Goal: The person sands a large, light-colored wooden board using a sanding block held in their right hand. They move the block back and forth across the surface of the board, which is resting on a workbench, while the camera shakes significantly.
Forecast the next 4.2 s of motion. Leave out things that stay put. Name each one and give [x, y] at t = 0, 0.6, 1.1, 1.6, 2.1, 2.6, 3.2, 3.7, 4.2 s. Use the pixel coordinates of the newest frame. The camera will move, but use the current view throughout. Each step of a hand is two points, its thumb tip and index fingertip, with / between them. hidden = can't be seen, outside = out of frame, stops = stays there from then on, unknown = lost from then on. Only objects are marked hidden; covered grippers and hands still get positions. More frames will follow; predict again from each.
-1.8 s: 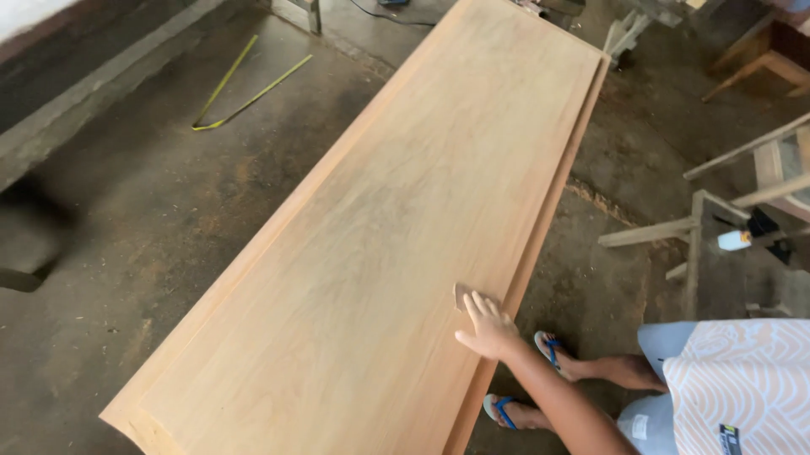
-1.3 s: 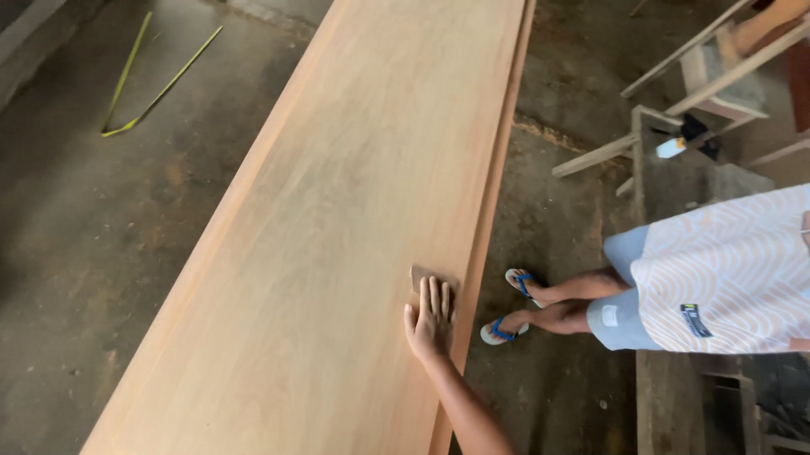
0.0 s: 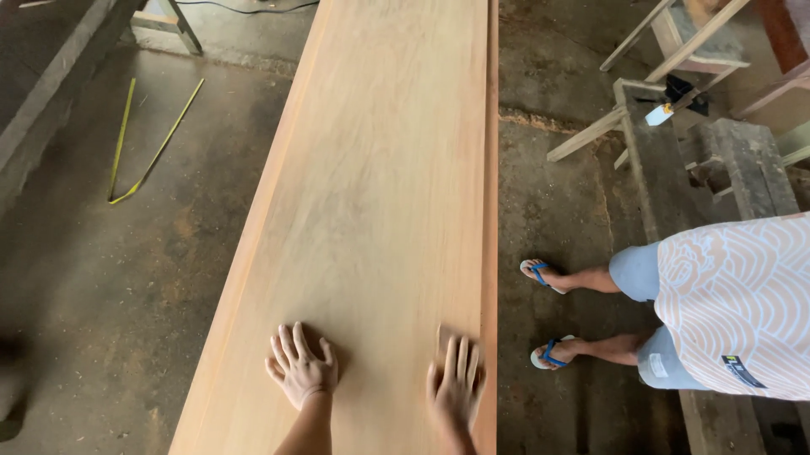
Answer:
small brown sanding block: [458, 341] [452, 339] [429, 371] [428, 346] [412, 326] [403, 291] [402, 295] [385, 437] [355, 346]
left hand: [324, 342]/[297, 324] [321, 346]/[294, 328] [320, 346]/[296, 327] [321, 347]/[296, 327] [318, 343]/[293, 326] [318, 345]/[292, 326] [317, 343]/[291, 324] [365, 439]/[362, 386] [395, 385]/[375, 343]
right hand: [435, 362]/[456, 335] [427, 352]/[446, 325] [411, 388]/[427, 356] [409, 370]/[425, 338] [389, 354]/[404, 324] [378, 320]/[396, 291] [381, 326]/[396, 298] [447, 393]/[463, 371] [463, 379]/[488, 363]

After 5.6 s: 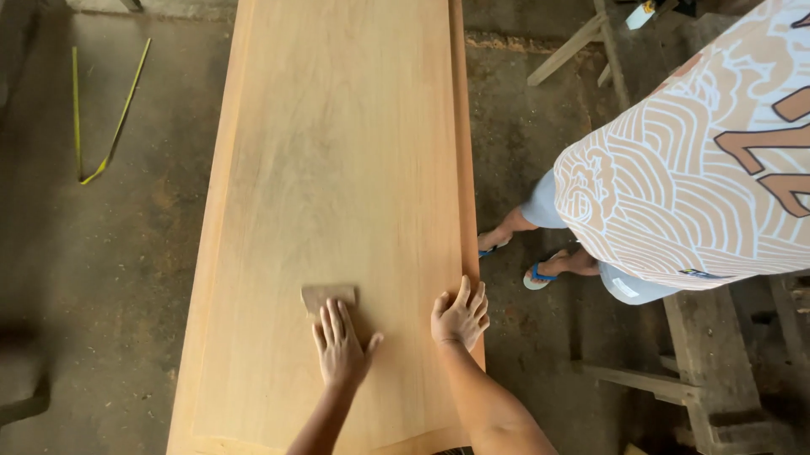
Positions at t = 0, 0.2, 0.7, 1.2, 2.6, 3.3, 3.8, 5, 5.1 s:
small brown sanding block: [329, 300] [329, 266] [337, 250] [339, 249] [330, 273] [349, 298] [339, 250] [350, 282] [350, 256]
left hand: [382, 335]/[341, 303] [380, 303]/[341, 274] [380, 286]/[348, 257] [383, 279]/[351, 253] [370, 286]/[346, 256] [382, 312]/[355, 281] [376, 276]/[341, 246] [382, 314]/[354, 279] [382, 287]/[355, 254]

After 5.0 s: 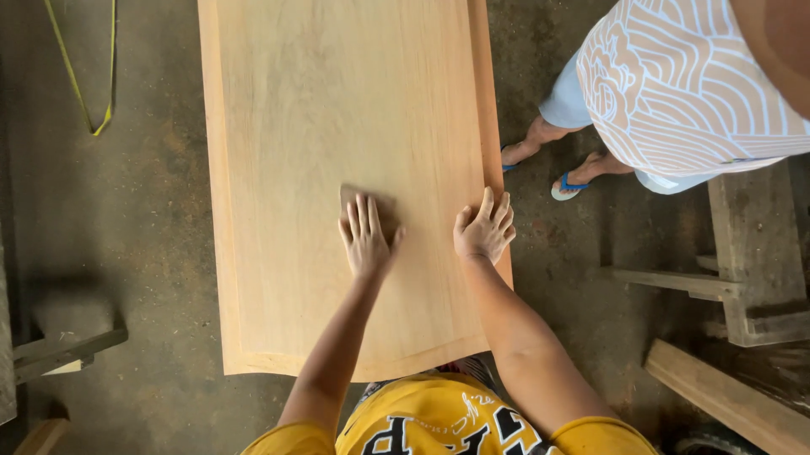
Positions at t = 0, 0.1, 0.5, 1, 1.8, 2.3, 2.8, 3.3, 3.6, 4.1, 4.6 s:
small brown sanding block: [366, 202] [363, 175] [387, 242] [380, 249] [348, 196] [341, 207] [337, 190] [333, 217] [361, 338] [393, 296] [408, 347]
left hand: [402, 231]/[370, 198] [399, 204]/[367, 172] [415, 268]/[391, 233] [408, 278]/[381, 243] [381, 228]/[355, 200] [374, 235]/[348, 207] [374, 220]/[345, 192] [365, 245]/[338, 219] [390, 361]/[366, 331] [423, 327]/[396, 293] [442, 375]/[414, 342]
right hand: [467, 211]/[489, 190] [467, 211]/[489, 190] [467, 211]/[489, 190] [468, 211]/[490, 191] [471, 212]/[490, 191] [470, 212]/[490, 191] [471, 210]/[491, 190] [473, 212]/[492, 191] [475, 210]/[493, 191] [482, 220]/[502, 198] [484, 234]/[496, 212]

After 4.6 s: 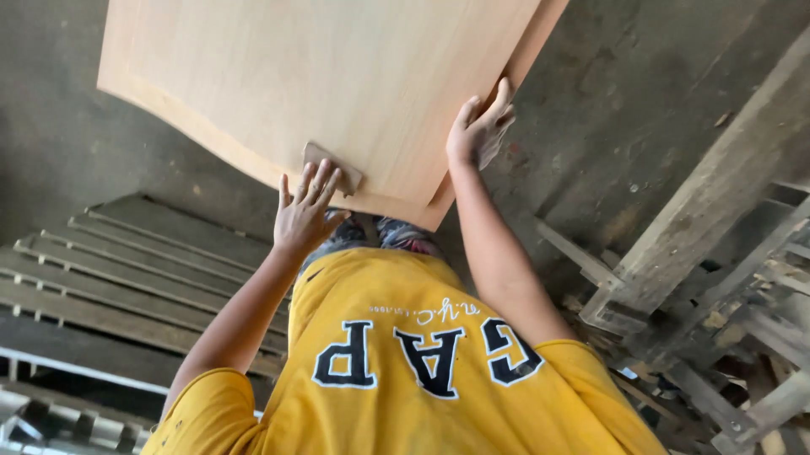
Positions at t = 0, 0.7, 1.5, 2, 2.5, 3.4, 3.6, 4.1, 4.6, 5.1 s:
small brown sanding block: [332, 169] [359, 147] [367, 161] [378, 149] [413, 165] [422, 110] [399, 152] [406, 163] [426, 133] [442, 132]
left hand: [351, 212]/[340, 167] [380, 191]/[365, 147] [390, 205]/[374, 159] [399, 201]/[386, 151] [421, 220]/[433, 174] [292, 63]/[242, 45] stops
right hand: [477, 98]/[505, 82] [479, 101]/[505, 85] [486, 100]/[506, 86] [489, 101]/[509, 87] [509, 108]/[518, 95] [402, 146]/[412, 110] [391, 175]/[397, 138] [400, 182]/[406, 145] [416, 163]/[423, 126] [427, 162]/[442, 127]

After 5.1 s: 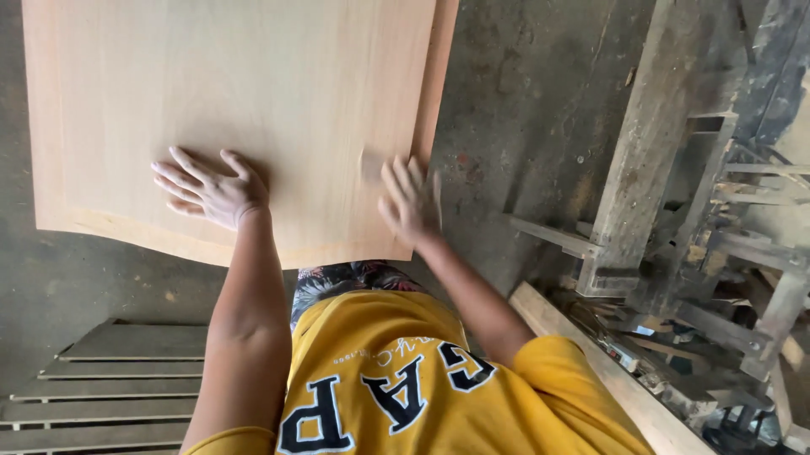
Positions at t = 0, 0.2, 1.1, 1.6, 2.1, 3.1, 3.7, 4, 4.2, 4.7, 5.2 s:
small brown sanding block: [386, 168] [401, 103] [368, 127] [370, 97] [357, 90] [387, 188] [380, 226] [394, 94] [351, 178] [320, 141] [328, 138]
left hand: [228, 153]/[174, 149] [226, 153]/[172, 150] [225, 153]/[171, 149] [225, 153]/[171, 149] [220, 153]/[167, 153] [220, 151]/[170, 151] [223, 152]/[172, 150] [222, 153]/[170, 149] [264, 170]/[230, 148] [325, 183]/[314, 138] [338, 182]/[318, 129]
right hand: [381, 198]/[384, 164] [388, 151]/[398, 111] [364, 161]/[364, 127] [354, 141]/[365, 108] [338, 137]/[346, 100] [371, 233]/[376, 197] [370, 252]/[371, 217] [373, 131]/[390, 96] [338, 205]/[339, 171] [438, 118]/[456, 121] [442, 121]/[430, 137]

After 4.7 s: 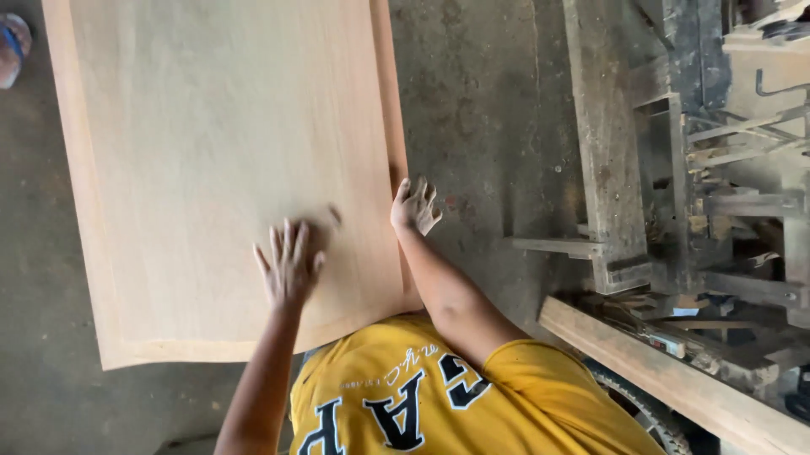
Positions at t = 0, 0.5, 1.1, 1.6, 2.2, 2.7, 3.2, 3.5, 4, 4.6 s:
small brown sanding block: [314, 226] [319, 223] [304, 222] [287, 247] [269, 249] [256, 289] [235, 281] [220, 291] [237, 249] [198, 191]
left hand: [326, 259]/[308, 226] [337, 256]/[309, 218] [337, 264]/[309, 221] [320, 287]/[296, 244] [323, 279]/[293, 243] [300, 322]/[279, 287] [282, 309]/[258, 277] [274, 299]/[235, 278] [282, 266]/[247, 239] [249, 202]/[210, 182]
right hand: [407, 178]/[423, 175] [410, 180]/[406, 195] stops

